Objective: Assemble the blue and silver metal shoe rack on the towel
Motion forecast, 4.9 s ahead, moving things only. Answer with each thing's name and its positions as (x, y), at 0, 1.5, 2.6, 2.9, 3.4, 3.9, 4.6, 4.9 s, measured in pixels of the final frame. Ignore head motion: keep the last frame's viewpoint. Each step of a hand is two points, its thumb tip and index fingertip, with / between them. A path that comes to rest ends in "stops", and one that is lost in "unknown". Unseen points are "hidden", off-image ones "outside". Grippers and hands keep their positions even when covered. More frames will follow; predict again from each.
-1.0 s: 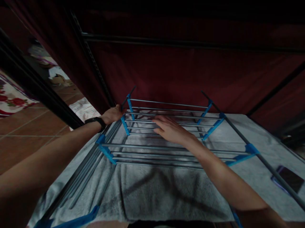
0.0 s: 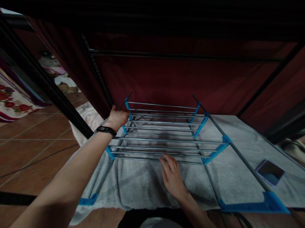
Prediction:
left hand: (128, 116)/(127, 116) (144, 164)/(146, 157) (148, 161)/(149, 160) (148, 162)/(149, 160) (149, 165)/(150, 162) (147, 162)/(145, 160) (142, 163)/(139, 162) (143, 163)/(142, 162)
right hand: (167, 170)/(159, 159) (187, 171)/(183, 164) (196, 165)/(197, 167) (195, 164)/(196, 165) (191, 170)/(189, 167) unknown

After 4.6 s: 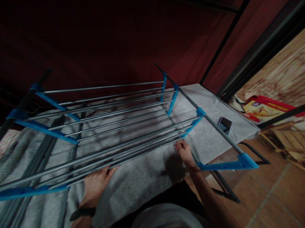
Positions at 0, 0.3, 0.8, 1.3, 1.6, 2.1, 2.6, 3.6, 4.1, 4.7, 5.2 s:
right hand: (177, 142)/(177, 144) (184, 142)/(184, 137) (185, 142)/(183, 137) (185, 141)/(182, 138) (185, 141)/(182, 138) (185, 142)/(182, 138) (185, 141)/(182, 139) (184, 141)/(183, 140) stops

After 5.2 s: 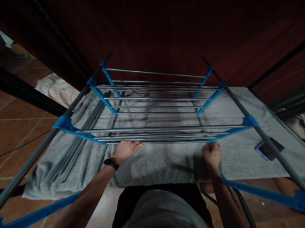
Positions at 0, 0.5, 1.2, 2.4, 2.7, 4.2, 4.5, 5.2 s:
left hand: (142, 145)/(138, 146) (140, 144)/(138, 145) (139, 145)/(138, 142) (129, 146)/(133, 141) (129, 146)/(132, 141) unknown

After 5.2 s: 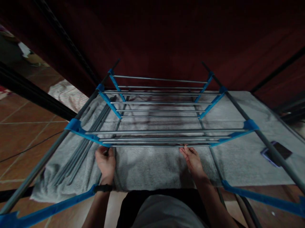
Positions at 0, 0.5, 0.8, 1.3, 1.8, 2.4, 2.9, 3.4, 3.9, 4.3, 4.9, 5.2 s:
left hand: (111, 150)/(107, 147) (132, 150)/(133, 144) (131, 149)/(132, 145) (131, 149)/(131, 147) (131, 149)/(131, 148) (131, 149)/(130, 148) (132, 149)/(131, 148) (132, 148)/(132, 147) (131, 149)/(133, 146) stops
right hand: (186, 147)/(187, 150) (186, 145)/(188, 150) (186, 145)/(188, 150) (186, 146)/(183, 147) (182, 140)/(181, 144) (181, 141)/(179, 145) (181, 141)/(180, 146) (182, 141)/(180, 146) (177, 147)/(178, 146) stops

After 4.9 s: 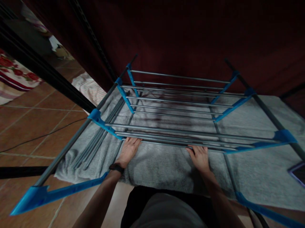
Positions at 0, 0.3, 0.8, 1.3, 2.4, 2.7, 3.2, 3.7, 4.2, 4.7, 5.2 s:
right hand: (187, 149)/(188, 148) (187, 149)/(188, 148) (187, 147)/(187, 147) (186, 147)/(186, 147) (188, 148)/(187, 147) (187, 148)/(187, 147) (187, 148)/(188, 147) (189, 148)/(189, 146) (193, 154)/(189, 149) (181, 164)/(175, 162) (182, 163)/(176, 162)

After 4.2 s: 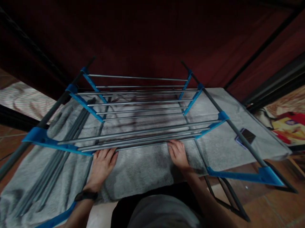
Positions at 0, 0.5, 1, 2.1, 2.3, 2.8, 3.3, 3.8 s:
left hand: (117, 156)/(118, 148) (118, 160)/(121, 153) (120, 156)/(123, 150) (85, 136)/(90, 135) (86, 136)/(91, 136) (87, 136)/(91, 139) (94, 135)/(93, 138) (98, 138)/(95, 139)
right hand: (170, 148)/(166, 145) (161, 162)/(156, 162) (162, 160)/(156, 161) (162, 161)/(156, 161) (162, 160)/(157, 161) (167, 157)/(162, 158) (208, 135)/(215, 129) (215, 119)/(210, 120)

